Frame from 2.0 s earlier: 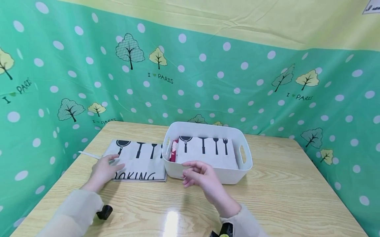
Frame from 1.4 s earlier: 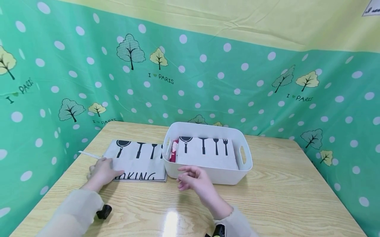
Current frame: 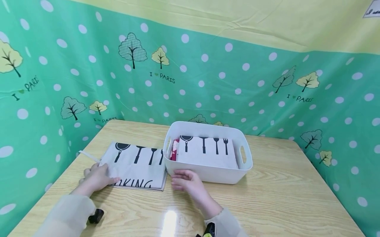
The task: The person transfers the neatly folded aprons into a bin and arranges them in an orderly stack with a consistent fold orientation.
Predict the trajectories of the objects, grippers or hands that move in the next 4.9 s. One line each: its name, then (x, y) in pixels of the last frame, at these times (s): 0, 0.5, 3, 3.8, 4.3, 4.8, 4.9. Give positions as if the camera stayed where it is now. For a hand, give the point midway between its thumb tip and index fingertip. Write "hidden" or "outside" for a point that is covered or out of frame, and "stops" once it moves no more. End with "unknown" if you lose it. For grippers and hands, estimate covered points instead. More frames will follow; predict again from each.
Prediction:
folded white apron with black utensil and COOKING print: (132, 166) (131, 170) (124, 181) (119, 181) (112, 175) (109, 166) (111, 164)
right hand: (171, 177) (167, 180) (153, 184) (149, 187) (143, 186) (143, 181) (145, 179)

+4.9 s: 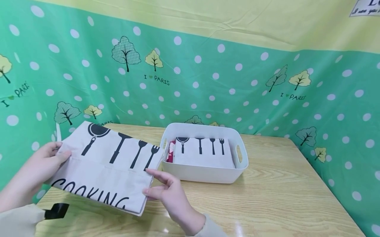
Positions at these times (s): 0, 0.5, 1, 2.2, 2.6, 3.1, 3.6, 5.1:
folded white apron with black utensil and COOKING print: (106, 167) (118, 159) (127, 155) (145, 150) (151, 150) (157, 148) (162, 146) (192, 138)
left hand: (61, 149) (73, 144) (82, 143) (104, 142) (106, 141) (112, 137) (123, 137) (151, 128)
right hand: (141, 182) (155, 172) (166, 166) (187, 152) (193, 148) (199, 147) (204, 145) (228, 136)

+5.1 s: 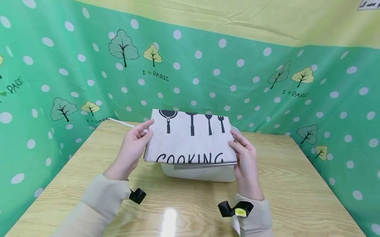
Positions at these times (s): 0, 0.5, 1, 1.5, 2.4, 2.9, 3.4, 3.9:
folded white apron with black utensil and COOKING print: (191, 137) (196, 136) (198, 136) (199, 136) (201, 134) (202, 137) (203, 139) (202, 141)
left hand: (149, 126) (155, 124) (158, 123) (159, 125) (163, 124) (166, 127) (167, 130) (168, 131)
right hand: (229, 135) (233, 134) (234, 135) (236, 136) (236, 135) (236, 137) (236, 138) (234, 140)

